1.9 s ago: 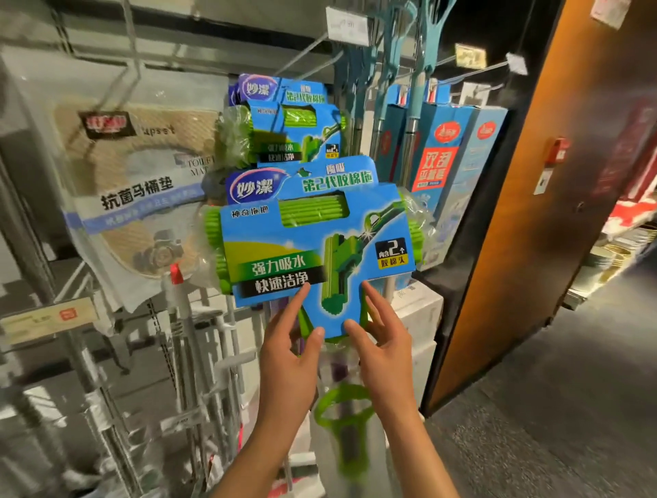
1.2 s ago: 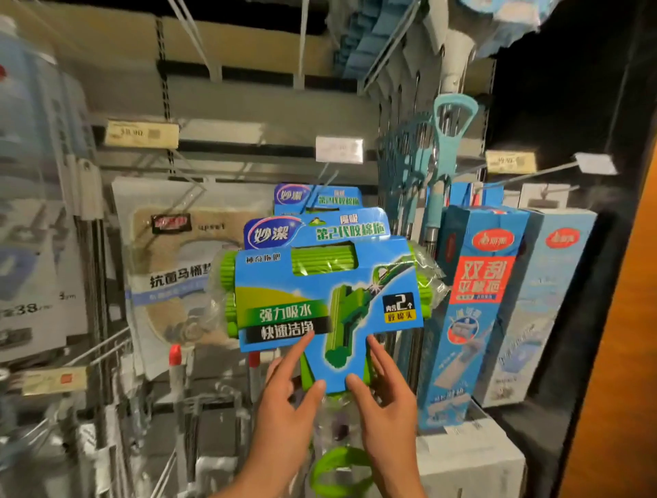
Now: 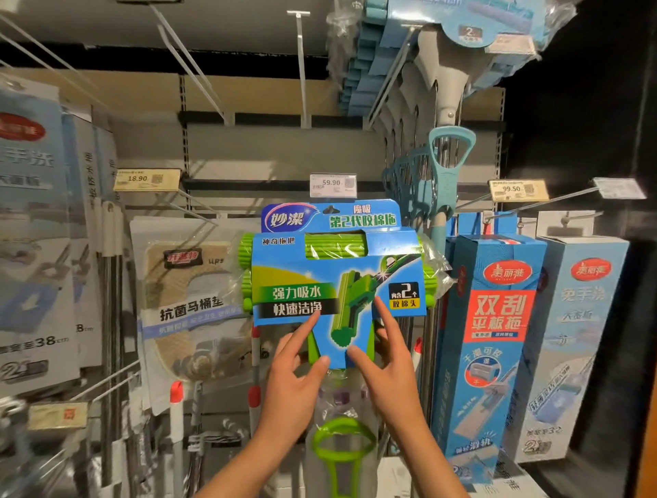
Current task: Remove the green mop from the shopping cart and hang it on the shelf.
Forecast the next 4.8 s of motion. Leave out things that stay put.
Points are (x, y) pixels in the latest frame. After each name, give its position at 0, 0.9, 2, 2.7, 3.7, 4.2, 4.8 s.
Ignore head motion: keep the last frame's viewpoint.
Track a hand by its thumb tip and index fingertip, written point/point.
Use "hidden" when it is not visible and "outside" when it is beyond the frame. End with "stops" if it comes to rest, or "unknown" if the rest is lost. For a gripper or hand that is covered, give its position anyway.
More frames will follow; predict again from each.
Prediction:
green sponge mop with blue card and plastic sleeve: (339, 303) (341, 302) (340, 304) (329, 293) stops
left hand: (328, 354)/(319, 308) (334, 330)/(301, 279) (334, 330)/(304, 280) (325, 314)/(300, 271) (321, 313)/(305, 278) (320, 316)/(304, 280) (317, 311)/(296, 275)
right hand: (347, 348)/(372, 299) (351, 326)/(381, 280) (352, 329)/(383, 283) (340, 312)/(366, 274) (334, 313)/(355, 281) (332, 315)/(355, 285) (333, 308)/(360, 277)

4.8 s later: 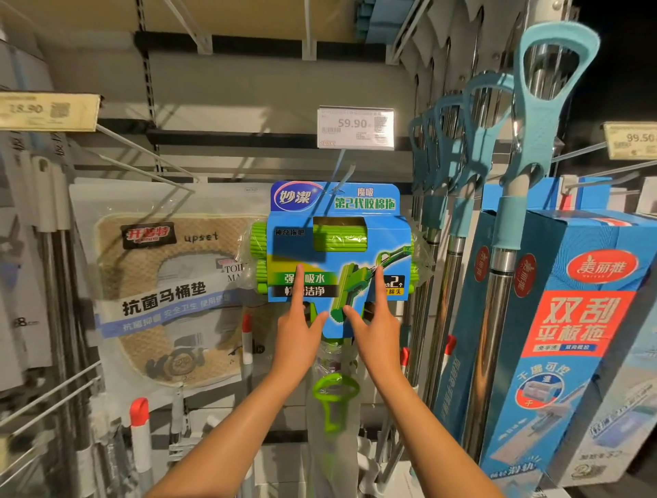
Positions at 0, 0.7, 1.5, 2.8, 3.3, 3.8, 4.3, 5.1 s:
green sponge mop with blue card and plastic sleeve: (337, 293) (352, 316) (319, 448) hidden hidden hidden hidden hidden
left hand: (324, 311)/(295, 264) (338, 330)/(318, 282) outside unknown
right hand: (344, 307)/(383, 266) (376, 322)/(398, 285) outside unknown

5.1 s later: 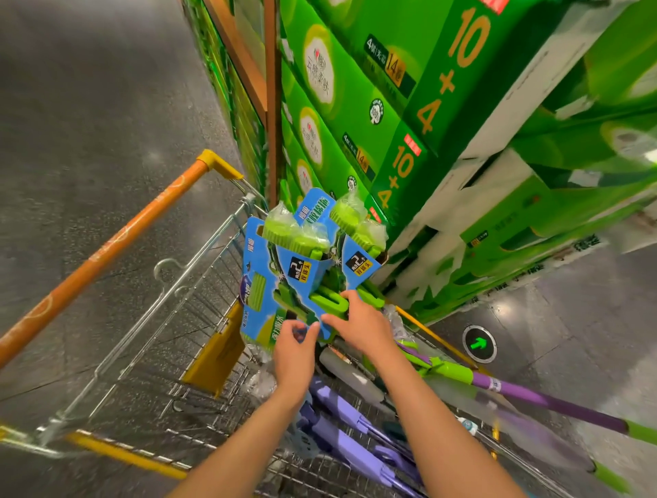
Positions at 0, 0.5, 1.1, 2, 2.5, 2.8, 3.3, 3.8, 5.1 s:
green sponge mop with blue card and purple handle: (298, 298) (301, 292) (302, 244) hidden hidden hidden hidden hidden hidden
left hand: (316, 321)/(308, 328) (322, 328)/(296, 278) (322, 294)/(287, 231) unknown
right hand: (323, 314)/(343, 294) (327, 316)/(345, 299) (338, 272)/(351, 262) unknown

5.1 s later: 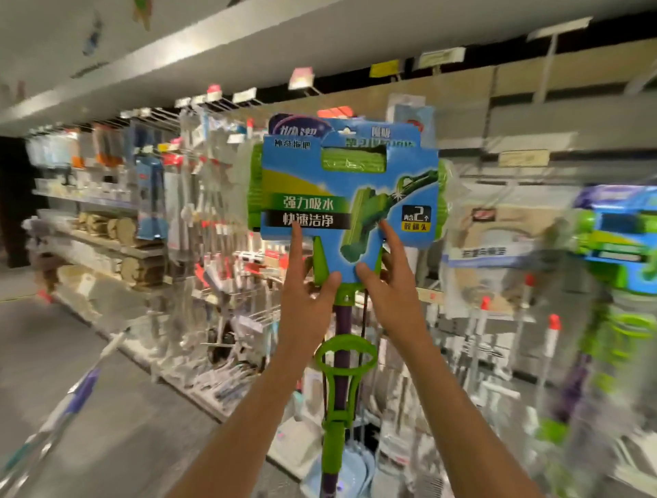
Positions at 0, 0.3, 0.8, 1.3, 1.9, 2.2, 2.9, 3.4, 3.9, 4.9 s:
green sponge mop with blue card and purple handle: (347, 236) (449, 251) (567, 276) (631, 278) outside outside outside outside outside (653, 260)
left hand: (336, 271)/(296, 220) (451, 276)/(419, 228) (572, 287)/(534, 243) (629, 285)/(593, 239) (646, 282)/(617, 239) outside/(637, 230) outside outside outside outside/(636, 224)
right hand: (359, 261)/(380, 219) (467, 273)/(491, 235) (590, 302)/(625, 265) (654, 295)/outside outside outside outside outside outside outside

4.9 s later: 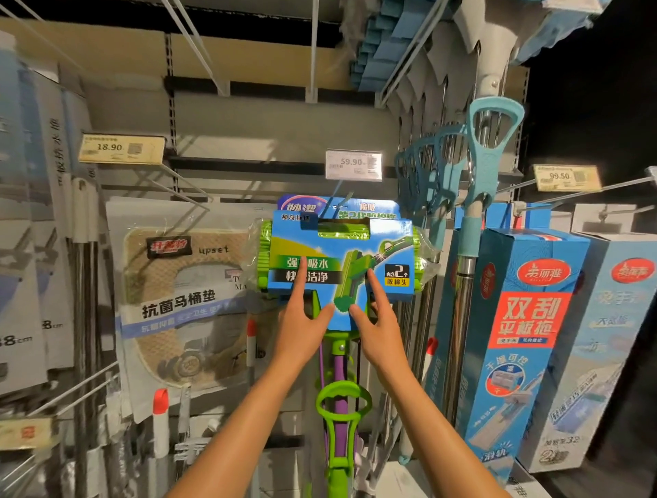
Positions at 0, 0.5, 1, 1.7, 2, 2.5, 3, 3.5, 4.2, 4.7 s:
left hand: (333, 303)/(304, 255) (330, 298)/(303, 253) (329, 312)/(301, 271) (331, 322)/(305, 280) (336, 349)/(317, 307) outside/(257, 443) outside unknown
right hand: (354, 307)/(371, 271) (348, 302)/(364, 268) (348, 317)/(364, 284) (351, 327)/(365, 291) (361, 346)/(372, 310) (330, 484)/(334, 423) outside unknown

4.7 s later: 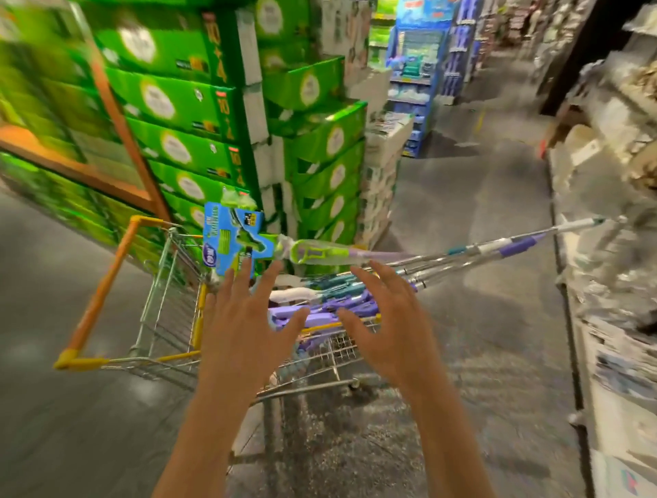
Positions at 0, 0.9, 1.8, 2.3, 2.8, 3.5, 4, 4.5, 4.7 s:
green sponge mop with blue card and plastic sleeve: (248, 242) (248, 242) (248, 242) (247, 242) (244, 238) (214, 205) (191, 159) (196, 115) (223, 116)
left hand: (306, 309)/(275, 262) (273, 221)/(251, 214) (266, 253)/(255, 248) (271, 255)/(256, 254) (271, 251)/(254, 247) (246, 221)/(225, 216) (222, 180)/(196, 171) (235, 149)/(203, 135) (264, 154)/(231, 137)
right hand: (340, 307)/(352, 270) (287, 216)/(292, 200) (273, 243)/(263, 233) (272, 244)/(259, 237) (272, 240)/(259, 239) (248, 207)/(230, 203) (228, 166)/(203, 155) (246, 131)/(217, 118) (275, 137)/(245, 120)

